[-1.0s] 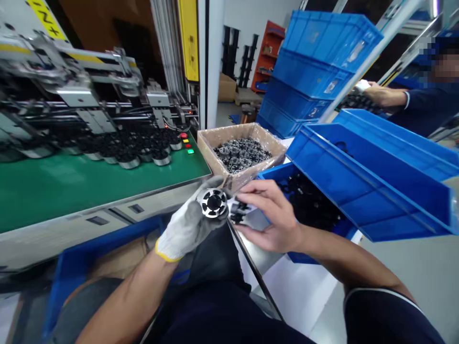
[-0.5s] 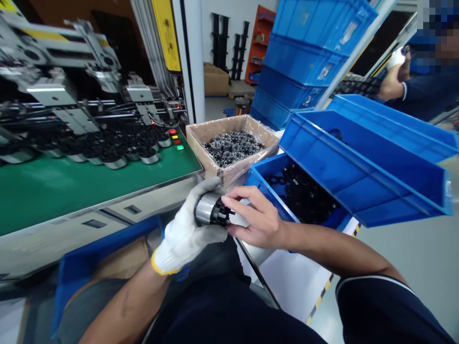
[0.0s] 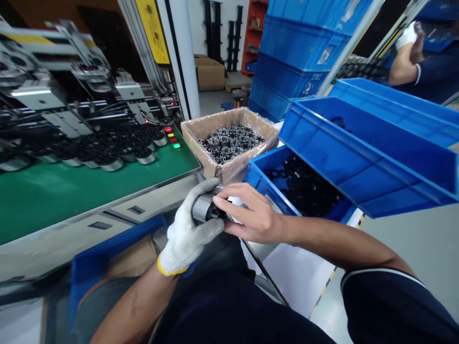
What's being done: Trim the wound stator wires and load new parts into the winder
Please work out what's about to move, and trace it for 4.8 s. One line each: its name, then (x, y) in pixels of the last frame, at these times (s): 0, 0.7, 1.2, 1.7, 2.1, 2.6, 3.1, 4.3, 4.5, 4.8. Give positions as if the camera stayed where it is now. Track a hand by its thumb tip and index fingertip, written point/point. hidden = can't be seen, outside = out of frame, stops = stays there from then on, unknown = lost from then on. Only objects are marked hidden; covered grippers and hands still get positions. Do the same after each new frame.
silver cylindrical stator core: (204, 208) (210, 210) (211, 210) (211, 211) (210, 212) (214, 207) (238, 197) (222, 216) (226, 212) (219, 210)
black plastic stator end cap: (217, 212) (220, 215) (220, 218) (219, 218) (218, 216) (220, 211) hidden (223, 203) (224, 201) (218, 199)
left hand: (222, 218)/(213, 184) (225, 220)/(216, 185) (225, 230)/(220, 187) (223, 226)/(220, 193) (220, 227)/(220, 196) (212, 206)/(215, 184) (242, 200)/(233, 185) (223, 231)/(218, 195) (227, 231)/(217, 189) (216, 222)/(212, 190)
right hand: (219, 227)/(214, 206) (225, 209)/(226, 205) (228, 210)/(226, 211) (228, 211)/(221, 212) (226, 217)/(222, 214) (229, 203)/(229, 199) (243, 195)/(235, 178) (231, 220)/(225, 200) (231, 217)/(226, 205) (229, 217)/(227, 201)

